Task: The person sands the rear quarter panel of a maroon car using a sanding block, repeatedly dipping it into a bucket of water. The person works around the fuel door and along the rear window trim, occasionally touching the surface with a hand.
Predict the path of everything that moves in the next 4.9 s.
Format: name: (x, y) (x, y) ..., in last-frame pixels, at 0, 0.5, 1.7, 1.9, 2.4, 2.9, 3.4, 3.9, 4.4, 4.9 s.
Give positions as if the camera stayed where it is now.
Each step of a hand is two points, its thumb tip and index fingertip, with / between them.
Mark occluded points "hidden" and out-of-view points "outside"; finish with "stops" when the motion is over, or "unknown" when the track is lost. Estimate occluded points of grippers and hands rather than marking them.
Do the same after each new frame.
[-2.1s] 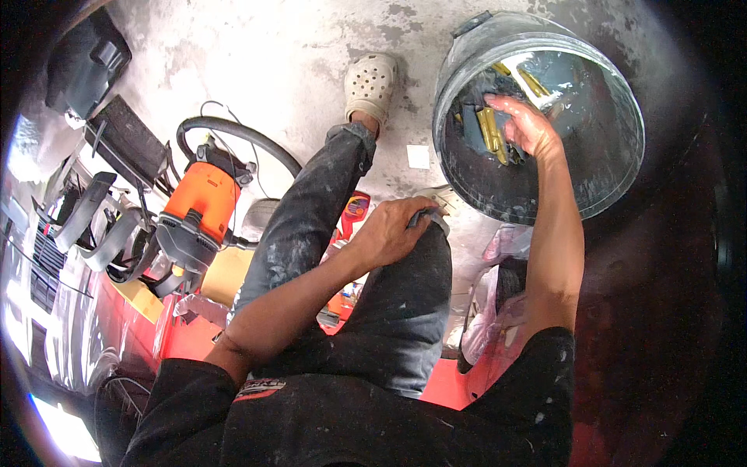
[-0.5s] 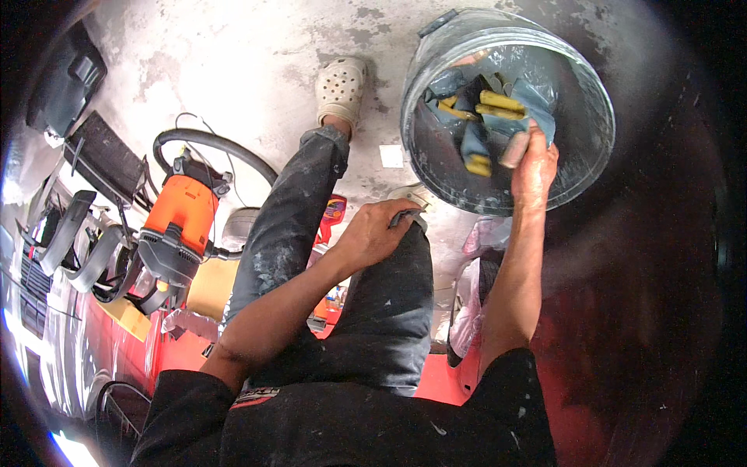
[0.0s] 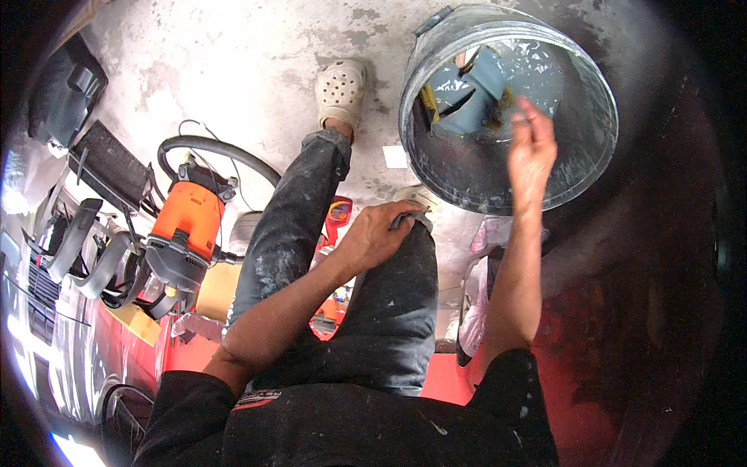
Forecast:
small gray folded sandpaper: (404, 218) (398, 218) (407, 218) (407, 218) (403, 219) (403, 221) (408, 220) (406, 222) (428, 218) (442, 193)
green sandpaper with yellow backing: hidden hidden hidden hidden hidden hidden hidden hidden (530, 70) (538, 121)
bunch of gray and yellow sandpaper sheets: (469, 99) (469, 99) (522, 123) (507, 124) (468, 90) (482, 105) (502, 137) (493, 217) stops
white rectangular sanding block: hidden hidden hidden hidden hidden (495, 72) (561, 177) (485, 111) stops
left hand: (411, 221)/(417, 207) (409, 219)/(413, 206) (416, 220)/(421, 206) (416, 221)/(421, 207) (413, 219)/(419, 207) (414, 222)/(418, 209) (417, 222)/(423, 209) (416, 223)/(423, 211) (452, 215)/(461, 200) (468, 74)/(466, 68)
right hand: (511, 115)/(517, 99) (503, 68)/(492, 66) (561, 126)/(539, 103) (530, 122)/(511, 105) (516, 52)/(519, 53) (455, 86)/(460, 74) (551, 136)/(528, 113) (466, 88)/(496, 75) (513, 82)/(522, 83) (481, 83)/(487, 83)

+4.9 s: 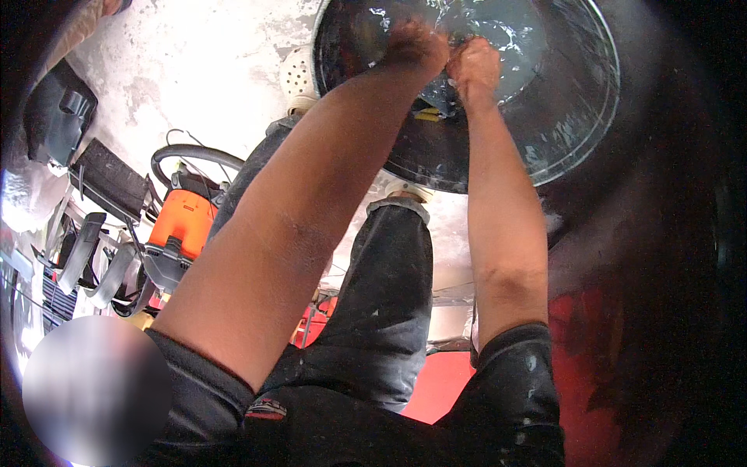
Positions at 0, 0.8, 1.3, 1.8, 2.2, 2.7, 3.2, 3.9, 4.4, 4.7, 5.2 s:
small gray folded sandpaper: (390, 169) (414, 120) hidden hidden hidden hidden hidden hidden hidden hidden hidden
green sandpaper with yellow backing: (508, 64) (519, 205) hidden hidden hidden hidden hidden hidden hidden hidden hidden
left hand: (436, 41)/(434, 36) (424, 138)/(418, 103) unknown
right hand: (454, 49)/(461, 49) (527, 252)/(539, 242) unknown

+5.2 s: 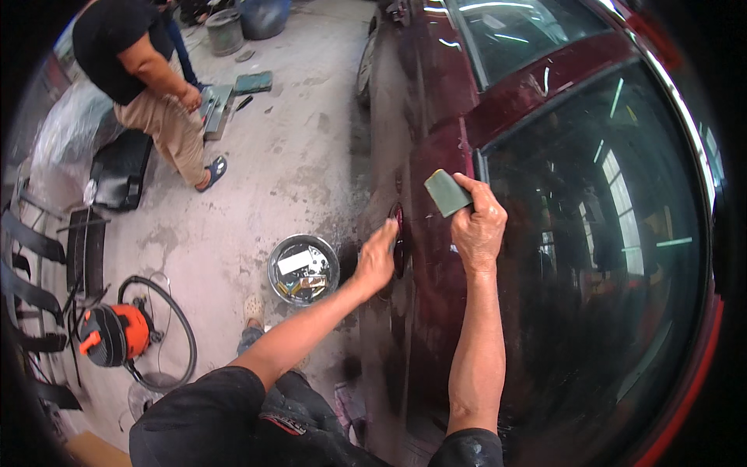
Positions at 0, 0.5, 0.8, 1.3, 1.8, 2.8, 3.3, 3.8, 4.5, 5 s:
small gray folded sandpaper: (393, 233) (396, 218) (397, 225) (396, 230) (391, 249) (387, 216) (389, 258) (398, 248) (401, 223) (402, 223)
left hand: (386, 251)/(394, 226) (387, 230)/(397, 207) (386, 239)/(398, 212) (390, 256)/(395, 226) (385, 257)/(391, 235) (385, 248)/(398, 226) (382, 278)/(396, 257) (394, 265)/(400, 238) (394, 232)/(405, 212) (394, 239)/(403, 216)

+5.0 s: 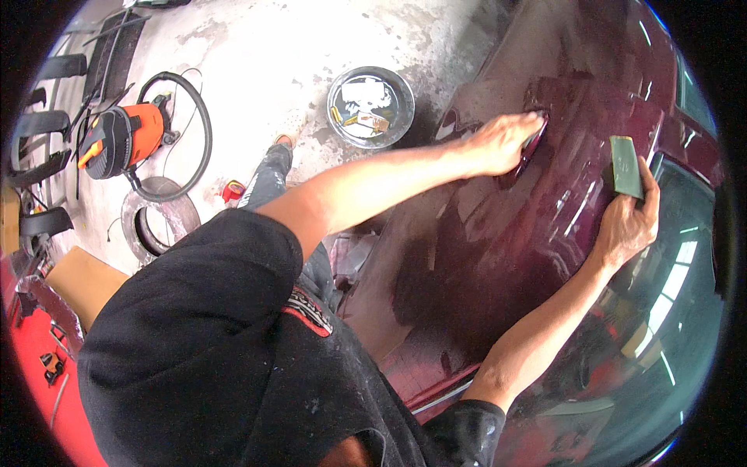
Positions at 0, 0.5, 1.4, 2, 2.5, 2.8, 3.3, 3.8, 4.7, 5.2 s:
green sandpaper with yellow backing: (626, 167) (622, 165) (623, 169) (627, 167) (622, 167) (584, 182) (546, 159) (528, 135) (525, 150) (532, 136)
left hand: (515, 140)/(539, 124) (510, 144)/(536, 127) (503, 156)/(534, 132) (438, 104)/(450, 92) (447, 135)/(448, 98) (579, 175)/(630, 165) (550, 162)/(555, 154) (512, 141)/(534, 127) (514, 142)/(538, 133) (522, 143)/(536, 131)
right hand: (636, 184)/(642, 159) (633, 190)/(641, 160) (633, 190)/(641, 161) (638, 186)/(642, 158) (634, 185)/(639, 157) (592, 172)/(594, 153) (565, 162)/(572, 156) (617, 160)/(623, 161) stops

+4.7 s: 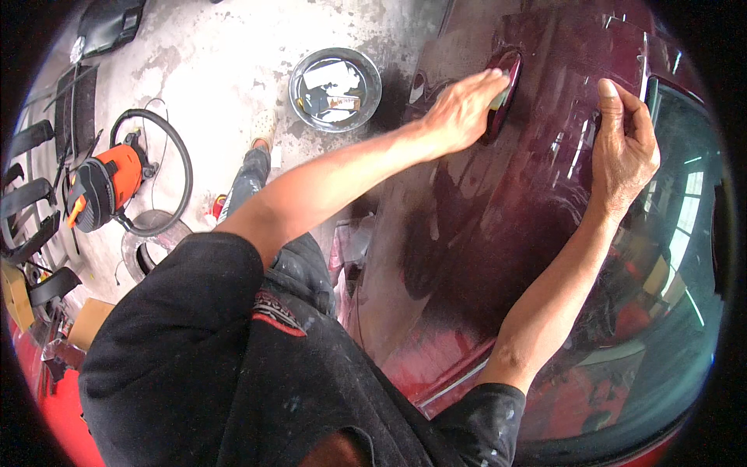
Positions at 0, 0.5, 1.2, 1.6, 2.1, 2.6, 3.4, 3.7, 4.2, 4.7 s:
green sandpaper with yellow backing: (500, 96) (503, 79) (502, 120) (515, 77) (503, 97) (498, 85) (473, 136) (470, 137) (475, 114) (480, 90)
left hand: (485, 90)/(509, 73) (495, 89)/(507, 73) (493, 110)/(505, 87) (499, 89)/(510, 71) (484, 89)/(512, 72) (485, 94)/(500, 74) (456, 130)/(477, 110) (454, 132)/(476, 111) (472, 87)/(493, 64) (462, 102)/(482, 79)

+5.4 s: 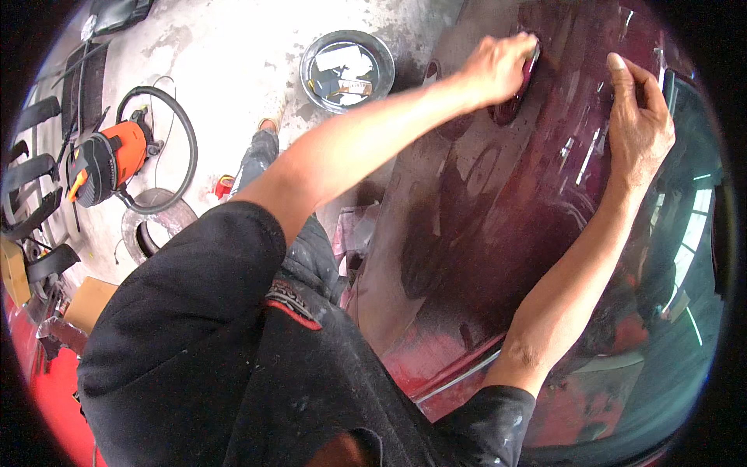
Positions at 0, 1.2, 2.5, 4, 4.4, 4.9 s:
green sandpaper with yellow backing: (531, 56) (526, 81) (491, 98) (515, 90) (594, 70) (627, 127)
left hand: (518, 65)/(532, 50) (503, 98)/(529, 74) (502, 106)/(504, 97) (495, 82)/(526, 68) (580, 65)/(610, 62) (603, 110)/(646, 136)
right hand: (614, 60)/(624, 64) (608, 65)/(621, 69) (617, 63)/(620, 72) (599, 77)/(606, 85) (629, 92)/(634, 103) (495, 337)/(502, 343)

